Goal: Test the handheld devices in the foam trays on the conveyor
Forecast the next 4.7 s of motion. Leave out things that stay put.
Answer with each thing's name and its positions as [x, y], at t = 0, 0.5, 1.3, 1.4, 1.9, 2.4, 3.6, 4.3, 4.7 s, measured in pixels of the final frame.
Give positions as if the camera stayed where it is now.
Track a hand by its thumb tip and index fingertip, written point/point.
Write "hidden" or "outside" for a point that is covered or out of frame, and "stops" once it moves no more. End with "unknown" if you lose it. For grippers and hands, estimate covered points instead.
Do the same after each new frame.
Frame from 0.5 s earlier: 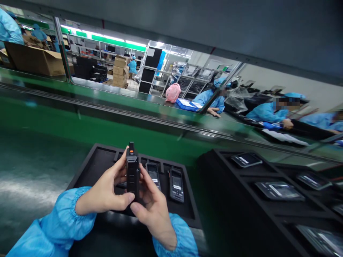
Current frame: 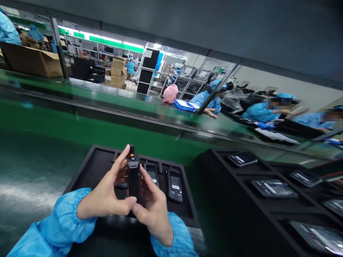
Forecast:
black handheld radio device: [133, 182] [133, 180] [94, 168] stops
black handheld radio device: [123, 177] [123, 177] [123, 177] [123, 177] [124, 188] [119, 180] [120, 183] stops
left hand: [135, 197]/[126, 146] [135, 187]/[124, 144] [124, 175]/[119, 157] [128, 176]/[125, 159] [126, 177]/[125, 170] [124, 176]/[119, 167] [123, 187]/[115, 167] [121, 192]/[117, 167] [124, 195]/[116, 166]
right hand: [129, 202]/[135, 165] [131, 196]/[135, 163] [133, 190]/[133, 174] [132, 190]/[133, 174] [118, 200]/[121, 196] [125, 200]/[120, 194] [124, 198]/[124, 181] [123, 202]/[126, 179] [122, 204]/[124, 180]

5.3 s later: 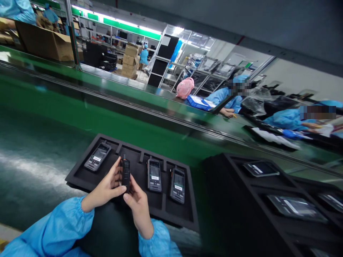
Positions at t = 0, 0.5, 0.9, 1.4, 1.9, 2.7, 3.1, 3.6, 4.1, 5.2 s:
black handheld radio device: [125, 176] [126, 177] [123, 160] [128, 169] stops
black handheld radio device: [154, 175] [154, 175] [154, 175] [152, 176] [130, 178] [127, 182] [129, 184] [131, 184] [132, 184] [160, 183]
left hand: [124, 186]/[120, 157] [125, 186]/[122, 160] [131, 165]/[118, 145] [130, 171]/[125, 153] [131, 172]/[131, 163] [130, 180]/[127, 172] [131, 181]/[125, 162] [133, 192]/[125, 160] [134, 195]/[126, 158] [135, 183]/[127, 161]
right hand: [123, 194]/[127, 172] [122, 193]/[130, 170] [148, 176]/[168, 165] [147, 183]/[160, 165] [136, 194]/[139, 183] [129, 203]/[127, 194] [125, 205]/[131, 176] [126, 200]/[133, 174] [131, 198]/[133, 174] [158, 179]/[156, 172]

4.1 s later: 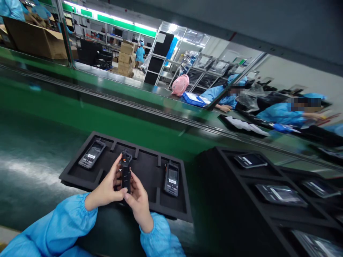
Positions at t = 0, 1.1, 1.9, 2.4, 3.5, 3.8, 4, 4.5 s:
black handheld radio device: [125, 178] [153, 177] [145, 176] stops
black handheld radio device: [171, 179] [171, 179] [156, 175] [118, 177] [127, 179] stops
left hand: [128, 189]/[121, 154] [129, 178]/[122, 157] [131, 180]/[133, 166] [120, 165]/[125, 160] [127, 186]/[118, 155] [127, 184]/[119, 155] [127, 187]/[119, 156] [127, 187]/[120, 155]
right hand: [125, 192]/[128, 169] [152, 174]/[151, 167] [150, 182]/[162, 166] [127, 190]/[126, 187] [122, 192]/[131, 169] [120, 193]/[130, 170] [122, 194]/[130, 170] [125, 193]/[129, 170]

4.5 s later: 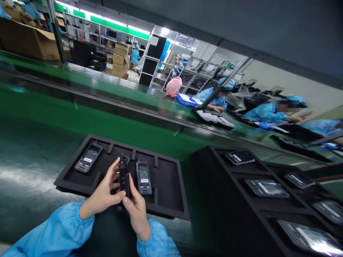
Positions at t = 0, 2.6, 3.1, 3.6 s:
black handheld radio device: [88, 158] outside outside outside
black handheld radio device: [118, 167] outside outside outside
black handheld radio device: [144, 178] hidden outside outside
black foam tray: [126, 176] outside outside outside

